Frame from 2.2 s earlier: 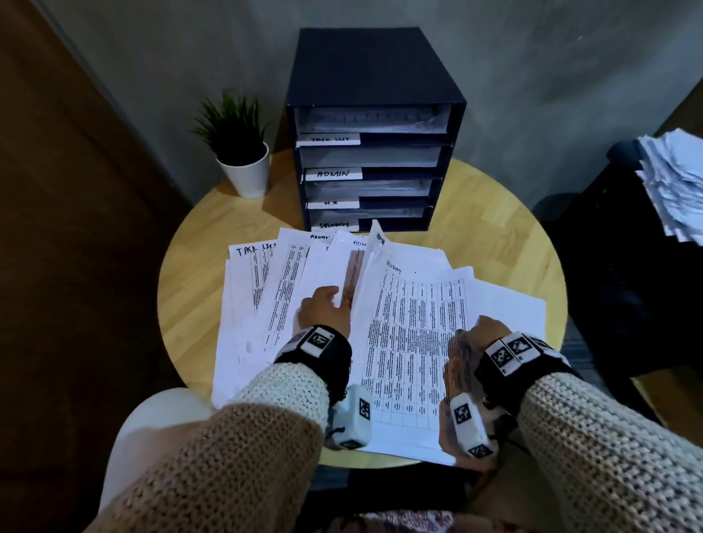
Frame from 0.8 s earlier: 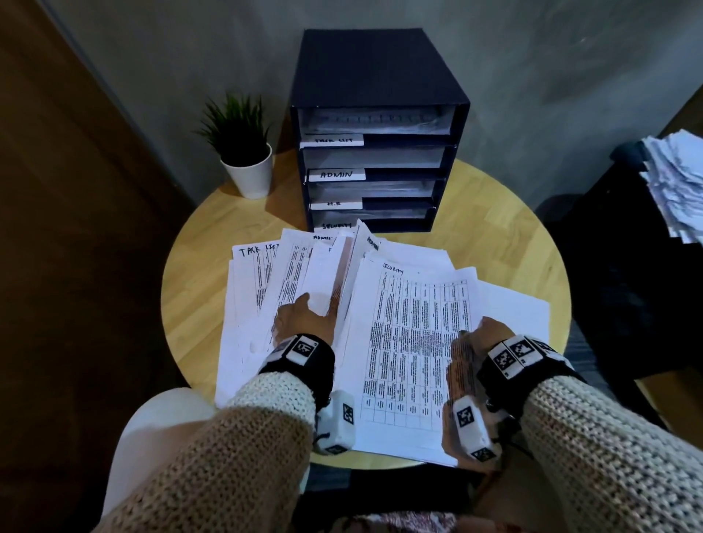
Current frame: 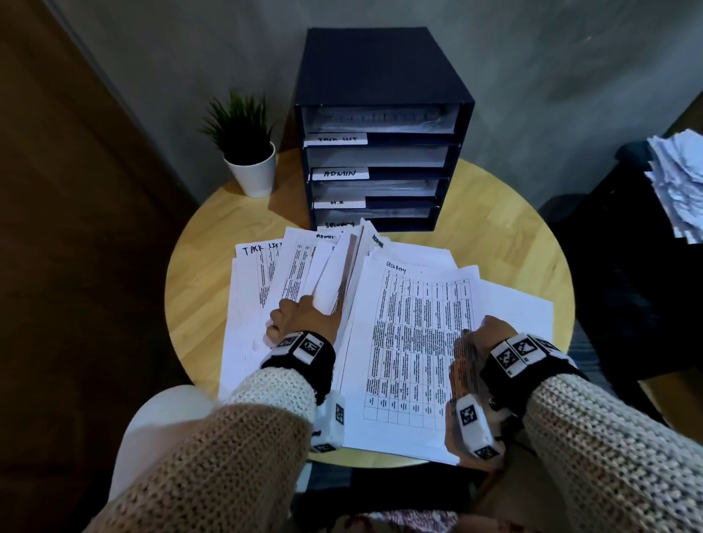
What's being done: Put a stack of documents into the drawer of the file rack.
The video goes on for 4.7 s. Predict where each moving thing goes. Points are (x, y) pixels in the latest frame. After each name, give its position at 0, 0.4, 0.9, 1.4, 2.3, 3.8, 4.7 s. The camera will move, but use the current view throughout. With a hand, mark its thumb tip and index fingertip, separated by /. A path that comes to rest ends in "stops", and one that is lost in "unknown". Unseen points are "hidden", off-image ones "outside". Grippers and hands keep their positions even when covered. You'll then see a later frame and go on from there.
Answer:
stack of printed documents: (415, 354) (419, 355) (419, 355) (419, 356) (423, 327) (415, 349) (411, 348)
printed sheet with red heading: hidden (340, 280) (340, 280) (325, 278) (333, 161) (412, 348) (409, 347)
loose pile of mixed papers: (343, 295) (393, 280) (347, 291) (350, 292) (315, 372) (341, 298) (342, 294)
left hand: (338, 301)/(314, 306) (381, 297)/(377, 297) (341, 297)/(307, 295) (321, 299)/(318, 300) (246, 135)/(255, 134) (341, 296)/(316, 301) (343, 291)/(329, 297)
right hand: (463, 331)/(480, 337) (462, 332)/(477, 338) (462, 332)/(480, 337) (463, 331)/(482, 334) (483, 310)/(487, 303) (474, 316)/(470, 327) (473, 336)/(477, 331)

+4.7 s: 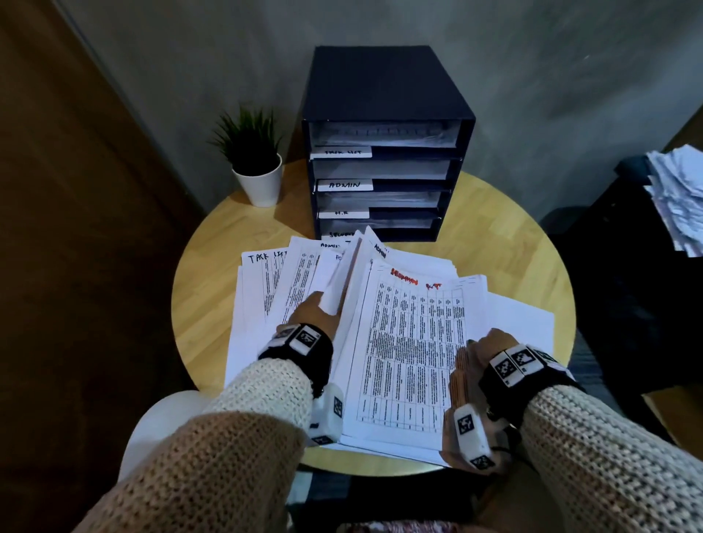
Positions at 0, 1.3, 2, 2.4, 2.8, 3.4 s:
loose pile of mixed papers: (346, 302) (346, 294) (362, 287) (363, 284) (354, 286) (376, 285)
left hand: (346, 300)/(332, 305) (334, 310)/(320, 286) (352, 317)/(356, 293) (347, 313)/(357, 293) (336, 308)/(333, 308) (351, 313)/(358, 294)
right hand: (474, 346)/(479, 341) (475, 347)/(481, 341) (472, 346)/(481, 342) (471, 347)/(480, 343) (472, 345)/(477, 357) (472, 346)/(482, 343)

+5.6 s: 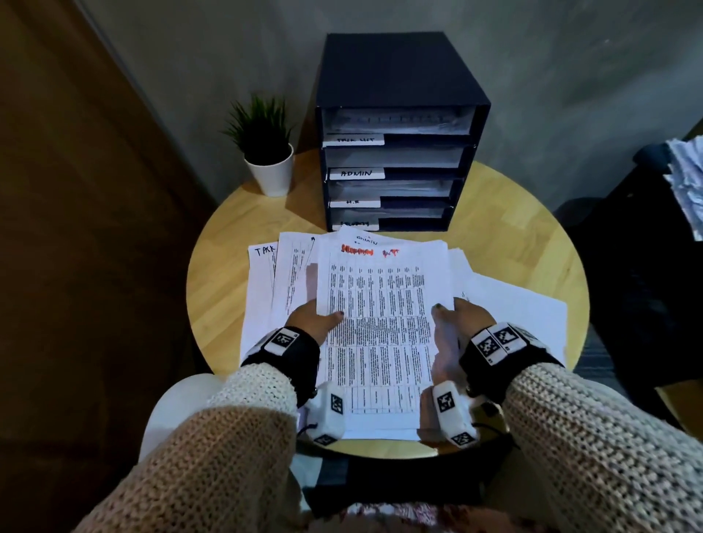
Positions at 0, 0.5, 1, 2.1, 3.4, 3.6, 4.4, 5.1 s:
stack of printed documents: (381, 332) (366, 336) (362, 334) (306, 297) (365, 331) (366, 330) (345, 338) (314, 339)
printed sheet with red heading: (381, 332) (364, 333) (360, 334) (304, 297) (363, 329) (364, 329) (343, 336) (314, 335)
printed sheet headed H.R.: (459, 275) (469, 281) (479, 287) (459, 315) (378, 248) stops
Admin sheet with blank back: (522, 315) (522, 315) (522, 315) (522, 315) (489, 324) (490, 325) (506, 247) (391, 345)
left hand: (342, 310)/(326, 305) (327, 309)/(308, 301) (322, 313)/(303, 299) (248, 281)/(237, 268) (320, 306)/(301, 294) (320, 307)/(299, 293) (297, 320)/(272, 300) (304, 316)/(278, 280)

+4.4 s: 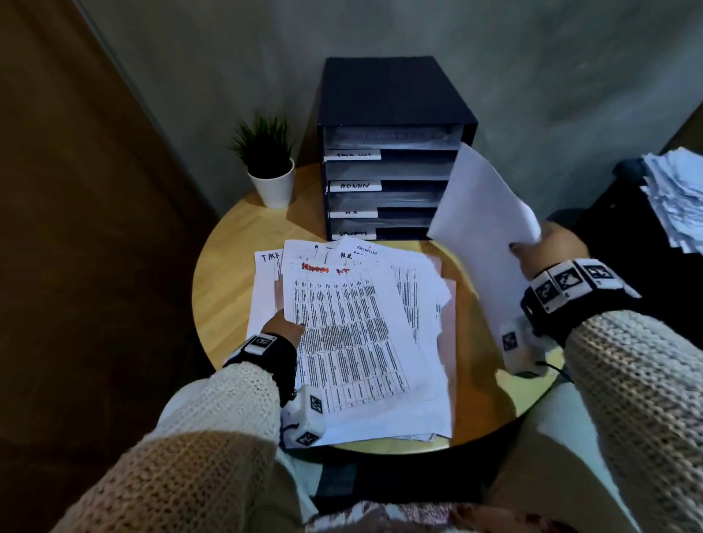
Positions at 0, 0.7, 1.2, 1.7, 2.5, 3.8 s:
stack of printed documents: (346, 341) (316, 341) (329, 315) (290, 186) (398, 249) (379, 312)
printed sheet with red heading: (344, 339) (316, 338) (329, 315) (290, 186) (398, 249) (379, 312)
Admin sheet with blank back: (492, 247) (392, 338) (429, 348) (421, 361) (435, 409) (435, 409)
left hand: (300, 323)/(276, 305) (307, 319)/(282, 286) (294, 294)/(280, 273) (223, 189)/(208, 168) (296, 282)/(294, 265) (308, 275)/(301, 269)
right hand: (516, 244)/(529, 246) (420, 314)/(436, 298) (473, 321)/(478, 325) (455, 306)/(471, 310) (471, 272)/(471, 265) (449, 286)/(453, 283)

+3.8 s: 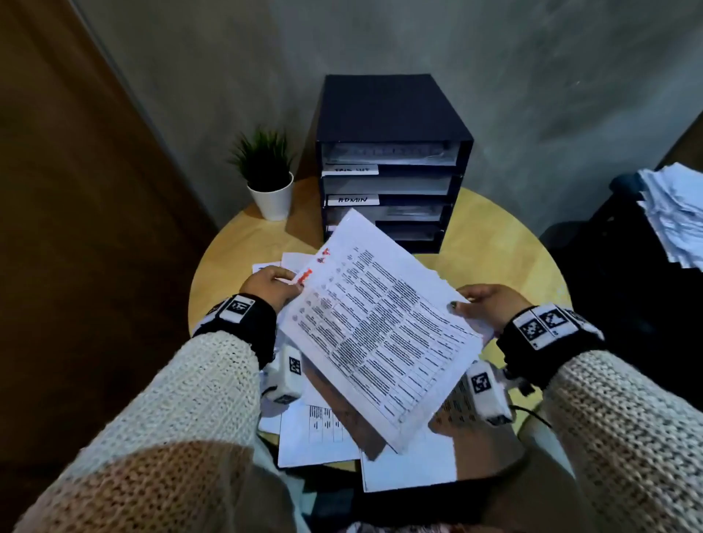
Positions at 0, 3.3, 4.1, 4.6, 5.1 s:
Admin sheet with blank back: (434, 445) (419, 382) (415, 362) (411, 368) (415, 372)
printed sheet headed Admin: hidden (304, 315) (325, 359) (325, 358) (315, 315)
left hand: (305, 290)/(298, 284) (322, 341)/(302, 327) (307, 333)/(276, 319) (310, 325)/(302, 309) (264, 253)/(268, 252)
right hand: (445, 302)/(450, 299) (478, 355)/(475, 370) (471, 327)/(472, 326) (466, 341)/(474, 330) (472, 339)/(469, 349)

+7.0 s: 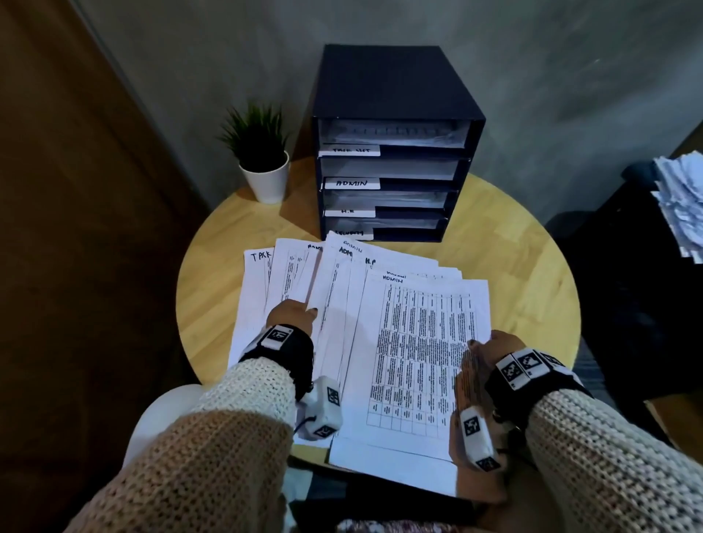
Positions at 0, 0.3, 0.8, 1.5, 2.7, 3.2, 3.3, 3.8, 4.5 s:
Admin sheet with blank back: (401, 467) (400, 469) (396, 469) (391, 451) hidden hidden hidden (397, 467) (398, 464)
printed sheet headed Admin: (420, 357) (419, 358) (418, 357) (452, 333) hidden hidden hidden (394, 438) (395, 435)
sheet with bold ADMIN heading: (335, 302) (331, 306) (306, 282) (361, 248) hidden hidden hidden (423, 348) (425, 346)
left hand: (313, 308)/(300, 307) (310, 313)/(292, 308) (247, 268)/(253, 269) (280, 227)/(281, 226) (313, 316)/(297, 308) (318, 316)/(323, 310) (322, 310)/(322, 293) (295, 272)/(292, 275) (317, 294)/(302, 300)
right hand: (473, 344)/(478, 342) (470, 336)/(483, 340) (478, 337)/(491, 332) (477, 320)/(478, 320) unknown

